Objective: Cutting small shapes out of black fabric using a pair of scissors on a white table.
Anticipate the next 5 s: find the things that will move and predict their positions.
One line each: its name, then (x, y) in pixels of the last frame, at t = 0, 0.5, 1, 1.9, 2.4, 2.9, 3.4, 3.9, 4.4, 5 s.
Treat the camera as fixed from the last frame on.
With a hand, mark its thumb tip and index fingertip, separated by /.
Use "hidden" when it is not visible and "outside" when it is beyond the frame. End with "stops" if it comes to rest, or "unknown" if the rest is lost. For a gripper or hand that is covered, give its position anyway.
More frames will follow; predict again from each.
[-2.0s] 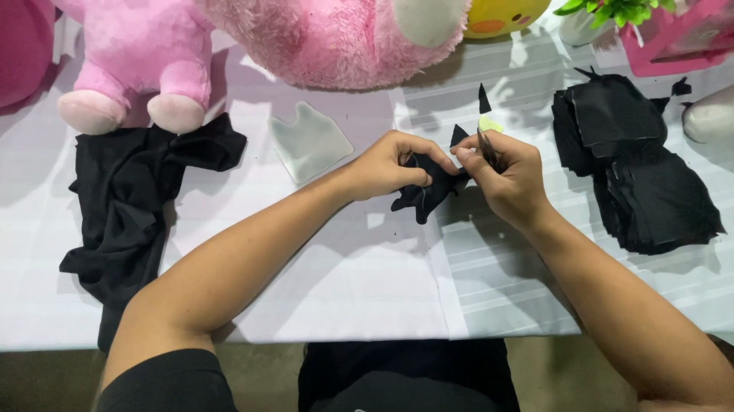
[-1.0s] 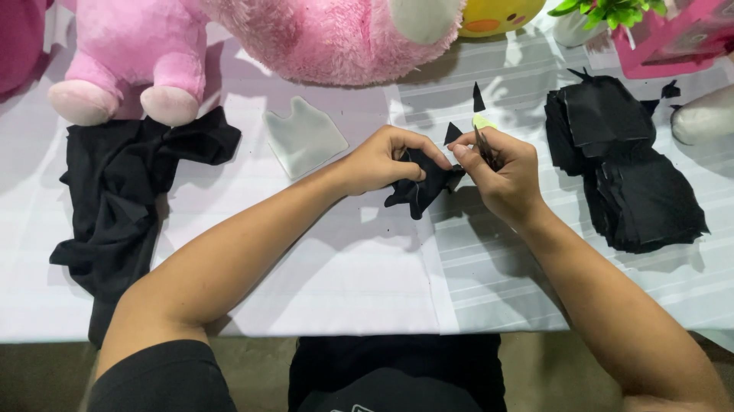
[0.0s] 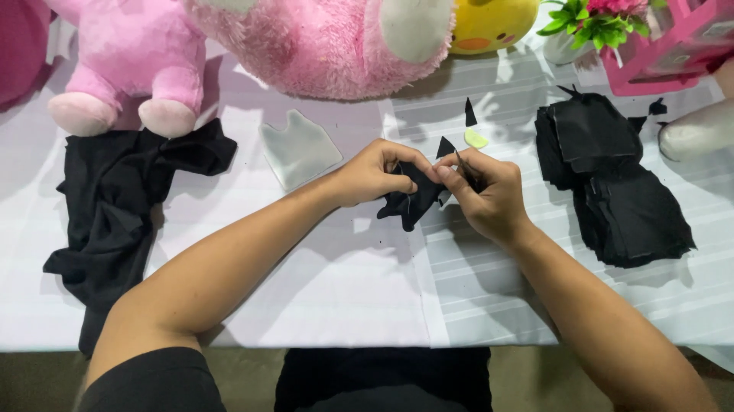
right hand: (444, 167)/(439, 171) (441, 168)/(437, 171) (446, 161)/(443, 165) (444, 165)/(440, 171) (446, 164)/(441, 168) (447, 163)/(443, 166) (453, 153)/(442, 167) (454, 153)/(443, 165) (451, 154)/(441, 167) (448, 156)/(440, 168)

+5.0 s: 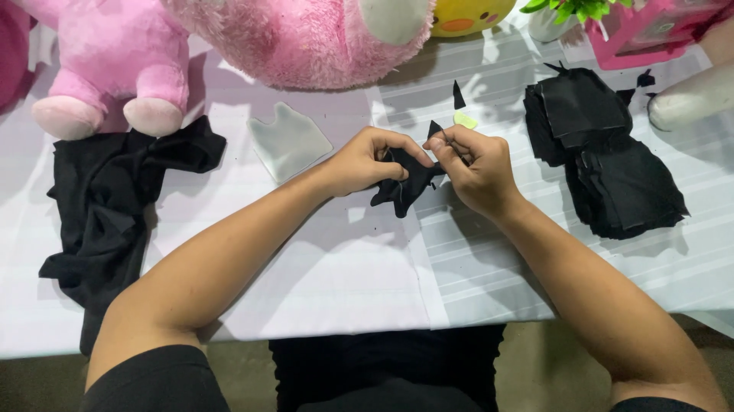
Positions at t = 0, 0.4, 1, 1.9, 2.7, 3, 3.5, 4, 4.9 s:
small black fabric piece with chalk line: (408, 184) (409, 184) (408, 183) (409, 185) (409, 180) (410, 184) (413, 183) (410, 177) (364, 225)
small black thread-snip scissors: (456, 149) (457, 149) (461, 152) (459, 149) (462, 144) (466, 146) (468, 141) (465, 125) (502, 194)
left hand: (401, 173)/(427, 161) (403, 172)/(429, 159) (404, 173)/(428, 160) (403, 173)/(428, 160) (408, 168)/(435, 154) (410, 172)/(435, 156) (407, 171)/(434, 161) (397, 171)/(425, 166) (352, 205)/(380, 221)
right hand: (438, 138)/(431, 151) (438, 138)/(429, 150) (438, 139)/(430, 152) (438, 135)/(429, 147) (448, 136)/(437, 146) (445, 136)/(438, 145) (446, 131)/(436, 144) (449, 122)/(433, 143) (493, 211)/(484, 233)

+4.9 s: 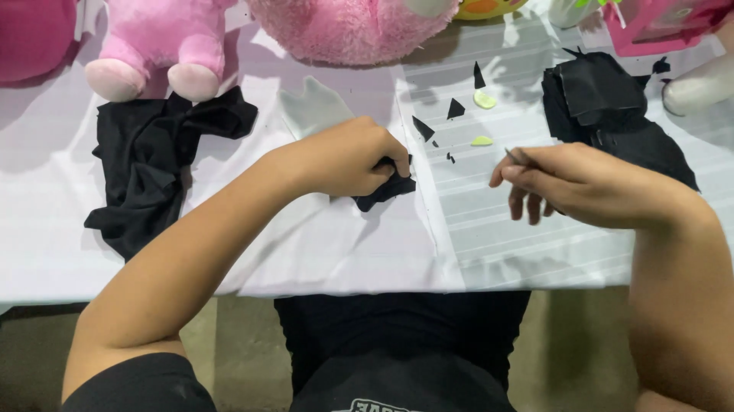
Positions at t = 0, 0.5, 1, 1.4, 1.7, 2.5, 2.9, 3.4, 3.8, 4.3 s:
small black fabric piece with chalk line: (388, 187) (425, 123) (389, 157) (364, 189) (402, 189) (440, 157) (456, 141) (406, 162) (430, 180) (419, 132)
small black thread-snip scissors: (522, 159) (510, 91) (493, 166) (542, 177) (531, 210) (513, 180) (529, 118) (489, 131) (486, 135) (497, 102)
left hand: (378, 166)/(402, 184) (431, 104)/(452, 112) (380, 141)/(409, 155) (356, 171)/(387, 182) (403, 182)/(430, 189) (453, 154)/(476, 142) (444, 144)/(454, 111) (379, 155)/(384, 138) (437, 152)/(455, 123) (410, 132)/(412, 116)
right hand: (512, 175)/(501, 198) (502, 95)/(494, 114) (486, 170)/(480, 181) (526, 183)/(515, 188) (520, 209)/(506, 221) (478, 182)/(469, 161) (484, 144)/(484, 147) (454, 142)/(457, 160) (452, 157)/(464, 168) (464, 109)/(456, 107)

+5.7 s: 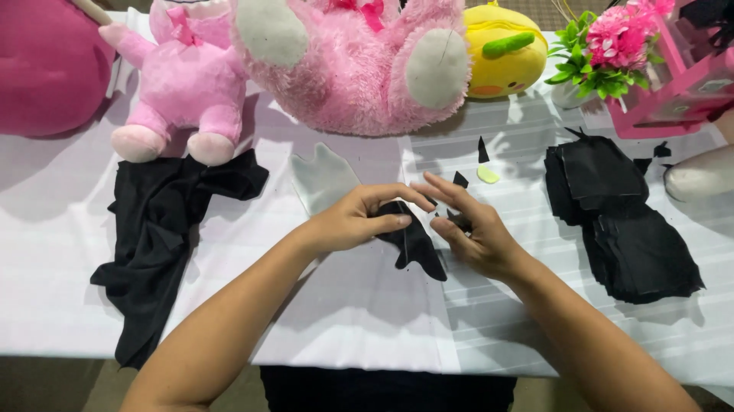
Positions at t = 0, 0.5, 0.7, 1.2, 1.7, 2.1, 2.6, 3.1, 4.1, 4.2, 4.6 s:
small black fabric piece with chalk line: (413, 240) (405, 233) (403, 227) (408, 220) (417, 214) (411, 233) (412, 195) (395, 195) (407, 208) stops
small black thread-snip scissors: (458, 220) (454, 229) (459, 221) (464, 211) (469, 210) (467, 211) (478, 189) (455, 215) (435, 212) stops
left hand: (407, 203)/(421, 204) (404, 203)/(429, 211) (405, 206)/(425, 215) (415, 224)/(425, 200) (421, 207)/(434, 189) (413, 223)/(423, 227) (402, 195)/(411, 195) (401, 190)/(411, 178) (418, 214)/(426, 189) stops
right hand: (435, 217)/(425, 176) (427, 247)/(418, 217) (434, 220)/(428, 214) (444, 206)/(445, 200) (449, 194)/(439, 196) (439, 197)/(429, 195) (478, 182)/(450, 188) (459, 196)/(432, 219) (436, 209)/(432, 228) stops

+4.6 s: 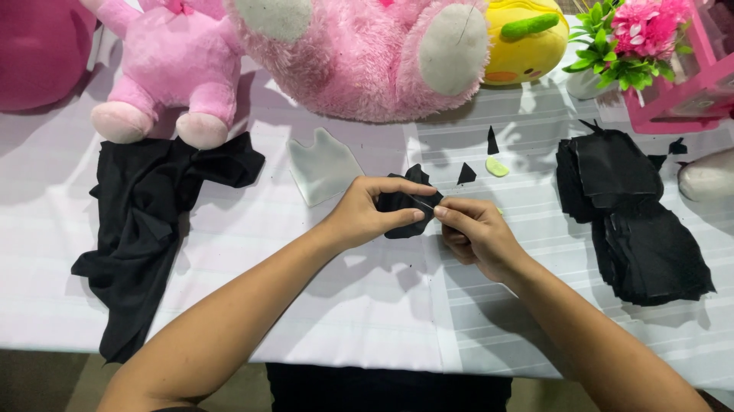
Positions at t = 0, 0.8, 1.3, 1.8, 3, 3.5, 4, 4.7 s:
small black fabric piece with chalk line: (409, 206) (414, 210) (415, 212) (414, 209) (423, 212) (416, 212) (422, 214) (425, 210)
small black thread-snip scissors: (437, 209) (434, 211) (434, 212) (434, 208) (470, 208) (462, 205) (463, 209) (468, 214)
left hand: (422, 215)/(431, 186) (430, 225)/(438, 185) (433, 227)/(439, 185) (430, 221)/(438, 182) unknown
right hand: (440, 209)/(436, 228) (437, 210)/(447, 234) (436, 210)/(443, 234) (437, 209)/(440, 233) (446, 206)/(445, 206) stops

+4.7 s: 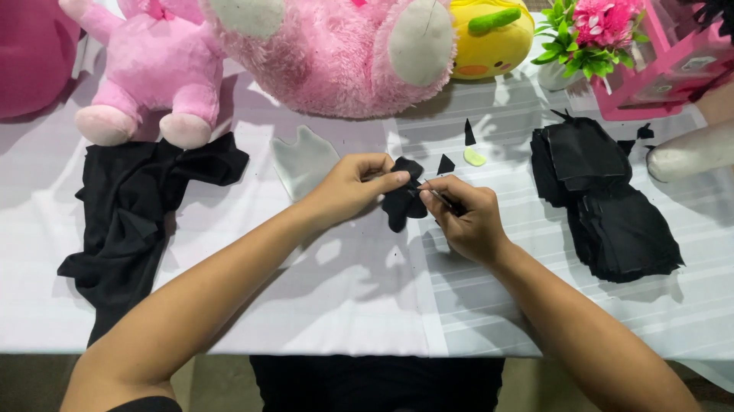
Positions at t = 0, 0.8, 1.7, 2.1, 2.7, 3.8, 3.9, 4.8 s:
small black fabric piece with chalk line: (404, 197) (397, 215) (395, 226) (388, 217) (397, 223) (399, 207) stops
left hand: (403, 179)/(398, 193) (403, 205)/(416, 170) (397, 199)/(405, 208) (393, 196)/(406, 202) (401, 212)/(417, 199) (398, 200)/(409, 185) (398, 198)/(408, 195) (400, 192)/(413, 183)
right hand: (426, 190)/(418, 193) (432, 196)/(425, 204) (532, 86)/(526, 68) (575, 13)/(578, 36) (437, 219)/(430, 201) (431, 192)/(421, 192) stops

